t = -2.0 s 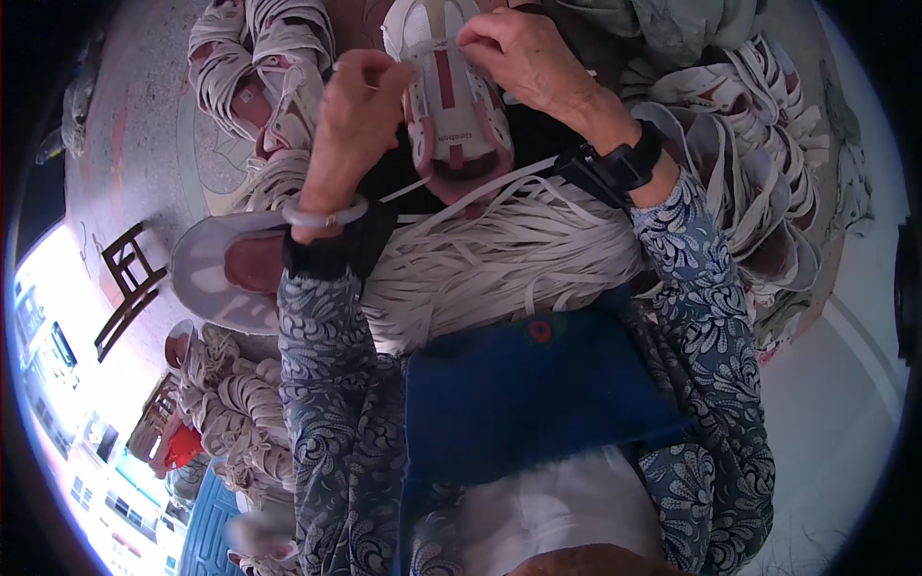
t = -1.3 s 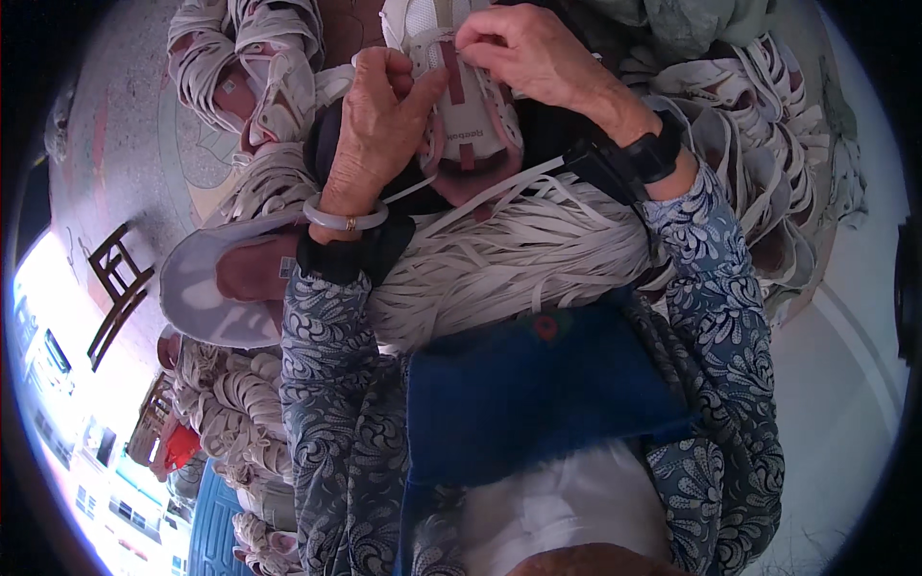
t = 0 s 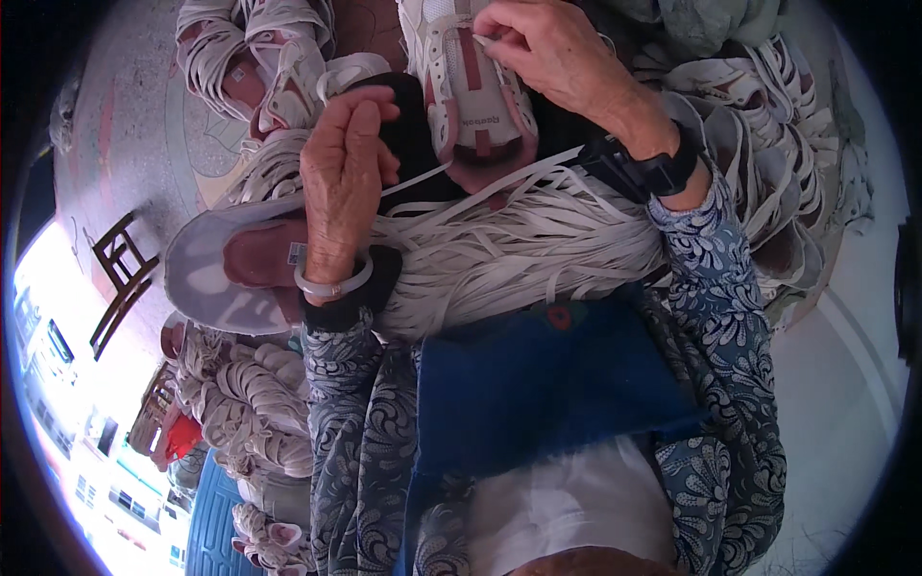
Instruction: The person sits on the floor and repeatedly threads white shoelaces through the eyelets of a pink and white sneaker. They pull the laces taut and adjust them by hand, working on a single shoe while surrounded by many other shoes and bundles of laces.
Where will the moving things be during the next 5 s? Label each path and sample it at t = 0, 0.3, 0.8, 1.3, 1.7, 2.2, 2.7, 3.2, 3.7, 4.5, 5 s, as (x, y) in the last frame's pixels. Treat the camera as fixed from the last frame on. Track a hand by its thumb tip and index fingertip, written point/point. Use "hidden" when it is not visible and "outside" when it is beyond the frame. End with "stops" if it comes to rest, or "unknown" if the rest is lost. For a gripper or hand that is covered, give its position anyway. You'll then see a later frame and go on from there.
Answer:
white shoelace: (455, 23) (432, 27) (361, 117) (376, 162) (421, 171) (442, 166) (468, 138) (465, 57) (357, 67) (471, 165) (606, 81)
left hand: (367, 102)/(386, 96) (358, 111)/(370, 103) (361, 144)/(346, 136) (336, 181)/(359, 167) (394, 211)/(414, 188) (425, 145)/(431, 115) (451, 120)/(462, 107) (347, 123)/(375, 110) unknown
right hand: (491, 41)/(490, 30) (462, 39)/(458, 37) (441, 29)/(462, 26) (433, 143)/(427, 169) (447, 100)/(407, 125) (435, 140)/(420, 139) (455, 108)/(450, 109) (534, 54)/(508, 59) (606, 33)/(564, 33) (625, 72)/(572, 40) (606, 136)/(644, 53)

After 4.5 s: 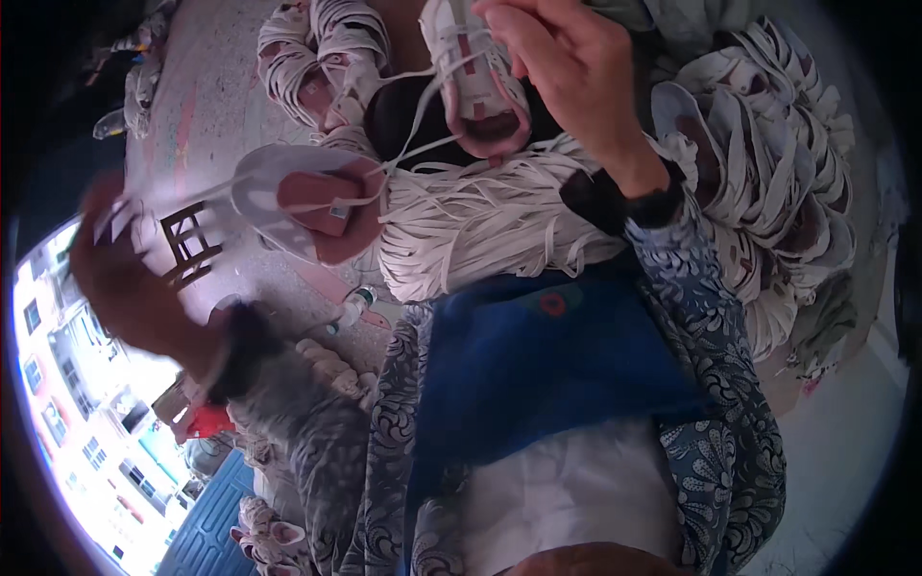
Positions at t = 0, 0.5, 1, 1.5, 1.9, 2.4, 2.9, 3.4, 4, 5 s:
white shoelace: (429, 84) (498, 21) (529, 70) (553, 31) (465, 43) stops
left hand: (110, 239)/(104, 200) (479, 29)/(481, 15) (267, 69)/(272, 43) (215, 134)/(216, 119) (424, 63)/(427, 47) (431, 57)/(426, 72) (435, 29)/(425, 42) (410, 63)/(418, 69) (427, 59)/(432, 61) (430, 51)/(432, 54)
right hand: (507, 12)/(490, 12) (487, 40)/outside (728, 25)/(705, 14) outside (508, 24)/(511, 22) (494, 39)/(498, 32) (486, 23)/(487, 10) (516, 33)/(517, 37) (516, 33)/(528, 38) (493, 32)/(506, 31)

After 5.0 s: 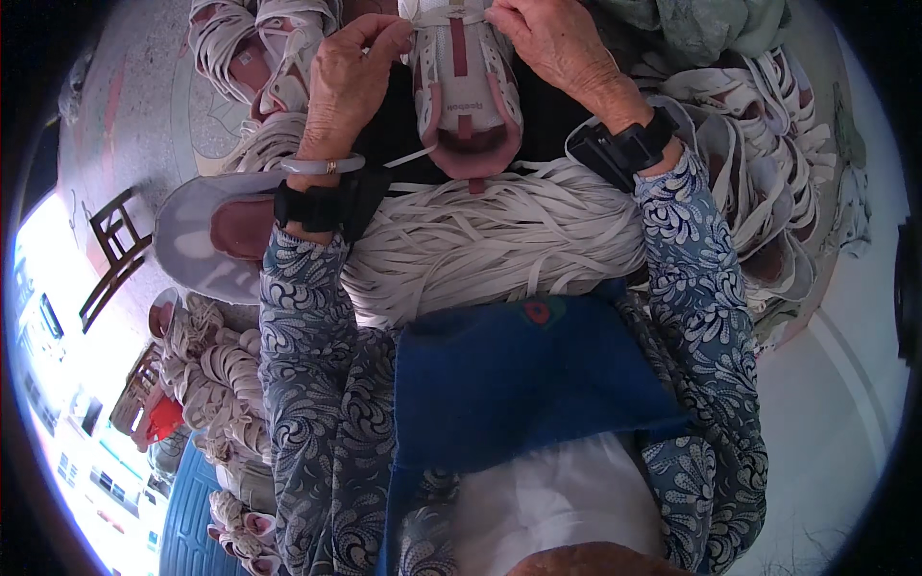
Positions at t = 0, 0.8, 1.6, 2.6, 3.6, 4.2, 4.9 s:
pink and white sneaker: (461, 66) (463, 68) (467, 67) (484, 65) (448, 31) (458, 53) (466, 64)
white shoelace: (449, 16) (452, 12) (463, 13) (489, 19) (491, 22) (502, 11) (432, 30)
left hand: (404, 27)/(403, 28) outside/(402, 5) (441, 37)/(426, 8) (476, 40)/(464, 29) (436, 67)/(423, 20) (416, 38)/(414, 6) (427, 38)/(427, 17)
right hand: (492, 13)/(507, 13) (486, 6)/(511, 14) (485, 61)/(513, 33) (519, 53)/(496, 25) (450, 142)/(452, 132) (444, 40)/(452, 26) (441, 38)/(457, 31)

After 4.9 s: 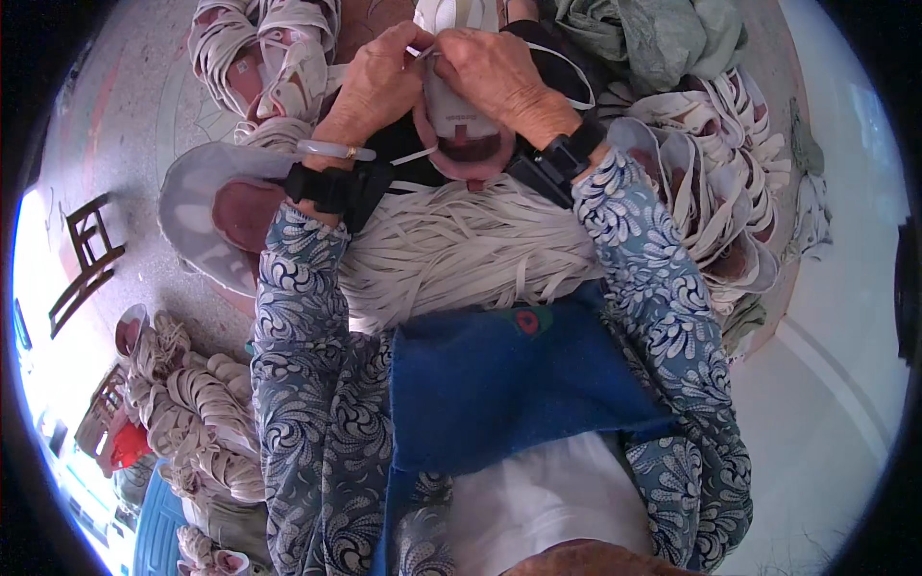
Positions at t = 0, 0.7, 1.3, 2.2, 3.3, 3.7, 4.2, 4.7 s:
pink and white sneaker: (458, 84) (467, 81) (462, 75) (481, 80) (456, 65) (448, 72) (463, 67) (453, 69)
white shoelace: (429, 52) (464, 147) (460, 57) (554, 170) (472, 109) (501, 93) (446, 132) (476, 113)
left hand: (424, 58)/(425, 39) (459, 70)/(476, 86) (462, 57)/(476, 75) (506, 165)/(532, 187) (421, 56)/(413, 52) (410, 44)/(404, 43) (465, 90)/(467, 103) (504, 165)/(487, 176)
right hand: (438, 59)/(452, 54) (486, 167)/(503, 145) (484, 87)/(490, 75) (587, 253)/(561, 266) (461, 95)/(444, 107) (494, 110)/(468, 130) (450, 178)/(454, 170) (479, 42)/(492, 41)

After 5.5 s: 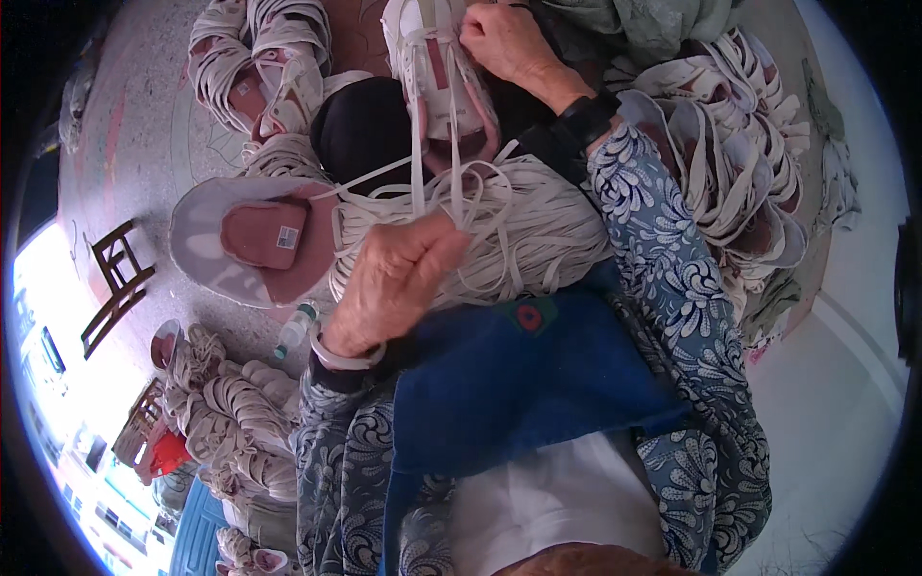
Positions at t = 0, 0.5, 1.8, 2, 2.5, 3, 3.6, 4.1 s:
white shoelace: (455, 173) (422, 178) (455, 175) (393, 74) (398, 72) (414, 64) (426, 63) (423, 62)
left hand: (456, 228)/(444, 249) (438, 260)/(410, 301) (361, 271)/(404, 252) (148, 325)/(162, 302) (167, 403)/(162, 386) (278, 141)/(280, 112) (385, 68)/(375, 66) (341, 60)/(332, 61)
right hand: (466, 25)/(483, 31) (464, 36)/(473, 33) (507, 54)/(480, 71) (587, 33)/(574, 35) (631, 33)/(629, 39) (516, 19)/(509, 15) (472, 69)/(483, 68) (497, 46)/(499, 35)

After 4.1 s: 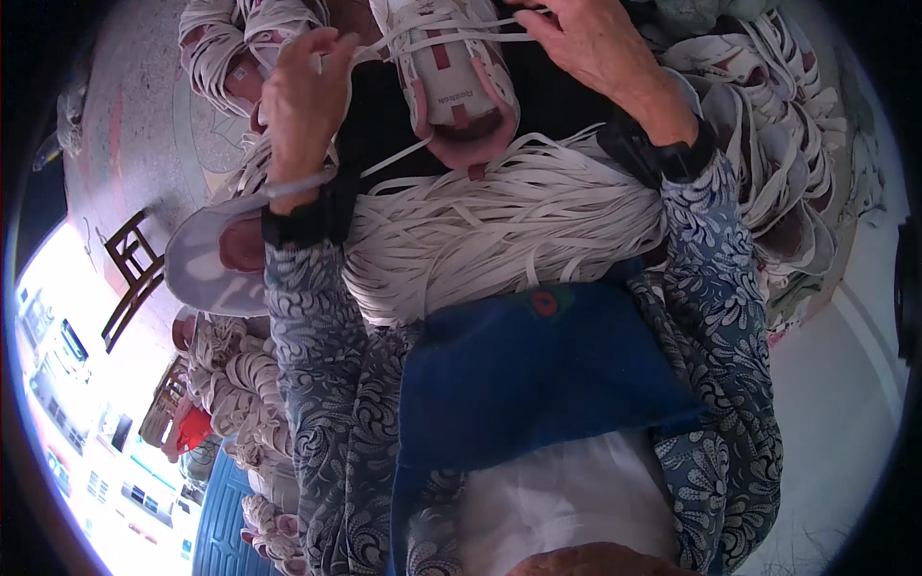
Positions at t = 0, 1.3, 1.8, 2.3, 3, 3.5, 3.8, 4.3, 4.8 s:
pink and white sneaker: (445, 66) (445, 66) (449, 61) (449, 61) (448, 69) (449, 69) (451, 69) (455, 62) (461, 56)
white shoelace: (436, 36) (435, 23) (434, 18) (427, 15) (427, 18) (430, 17) (434, 18) (440, 18) (441, 4)
left hand: (341, 37)/(332, 38) (387, 49)/(381, 48) (383, 37)/(380, 41) (378, 36)/(379, 35) (383, 38)/(375, 34) (394, 33)/(389, 31) (396, 36)/(381, 28) (407, 53)/(403, 27) (414, 43)/(410, 26)
right hand: (522, 18)/(525, 5) (507, 41)/(494, 28) (489, 6)/(501, 7) (475, 2)/outside (498, 23)/(489, 18) (472, 13)/(500, 22) (474, 36)/(492, 20) (509, 49)/(508, 42) (486, 25)/(477, 17)

